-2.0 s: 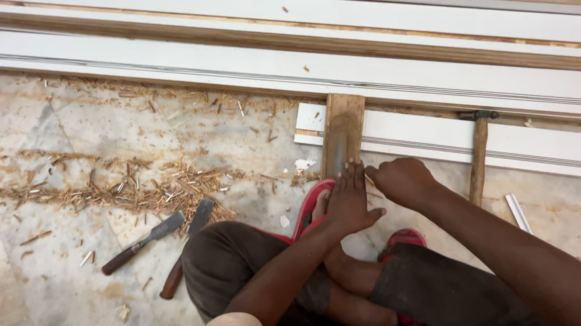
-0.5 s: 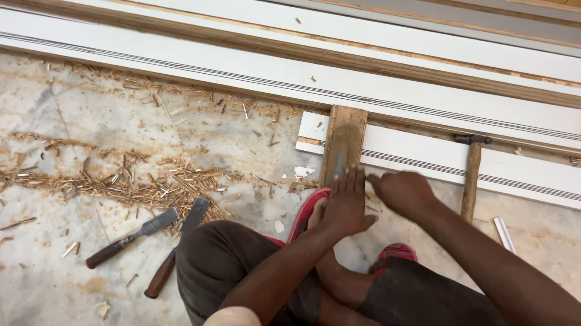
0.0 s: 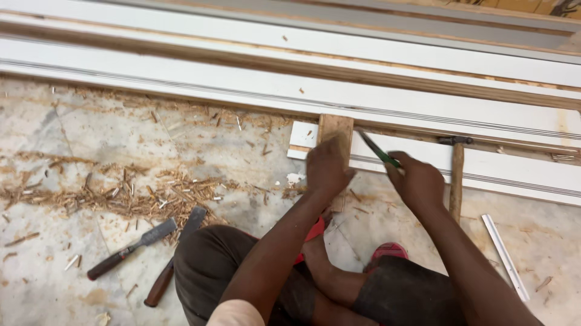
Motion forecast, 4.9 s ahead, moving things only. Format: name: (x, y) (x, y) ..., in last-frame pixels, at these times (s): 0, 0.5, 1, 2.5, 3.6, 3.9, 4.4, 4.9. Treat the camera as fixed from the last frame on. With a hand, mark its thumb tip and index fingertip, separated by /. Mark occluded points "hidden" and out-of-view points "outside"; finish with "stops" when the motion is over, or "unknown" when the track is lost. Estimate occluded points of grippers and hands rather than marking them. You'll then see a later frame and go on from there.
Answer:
knife with green and white handle: (385, 158) (415, 193) (393, 189) (356, 179) (364, 173) (366, 178) stops
left hand: (356, 175)/(333, 141) (336, 189)/(317, 163) (345, 176)/(328, 156) (347, 204)/(336, 172) (368, 185)/(358, 166) (372, 191)/(367, 179) (370, 171)/(370, 168) (369, 178)/(369, 175)
right hand: (388, 167)/(392, 156) (424, 201)/(418, 199) (401, 196)/(396, 193) (366, 189)/(358, 180) (368, 183)/(371, 166) (370, 184)/(368, 173) (363, 172)/(370, 172) (366, 176)/(372, 179)

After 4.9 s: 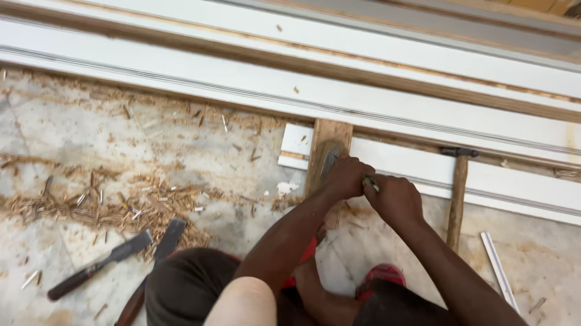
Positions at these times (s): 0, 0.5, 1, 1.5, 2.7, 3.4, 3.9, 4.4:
knife with green and white handle: (368, 182) (361, 215) (370, 176) (369, 192) (358, 206) (364, 179) (366, 204) (362, 208)
left hand: (366, 184)/(367, 180) (361, 213)/(360, 210) (368, 191)/(366, 184) (366, 198)/(365, 191) (355, 208)/(359, 204) (364, 183)/(364, 180) (365, 203)/(367, 200) (359, 206)/(363, 204)
right hand: (365, 185)/(370, 186) (362, 208)/(370, 209) (370, 179)/(376, 185) (367, 194)/(377, 201) (358, 209)/(366, 212) (364, 185)/(373, 191) (367, 206)/(375, 212) (364, 209)/(376, 218)

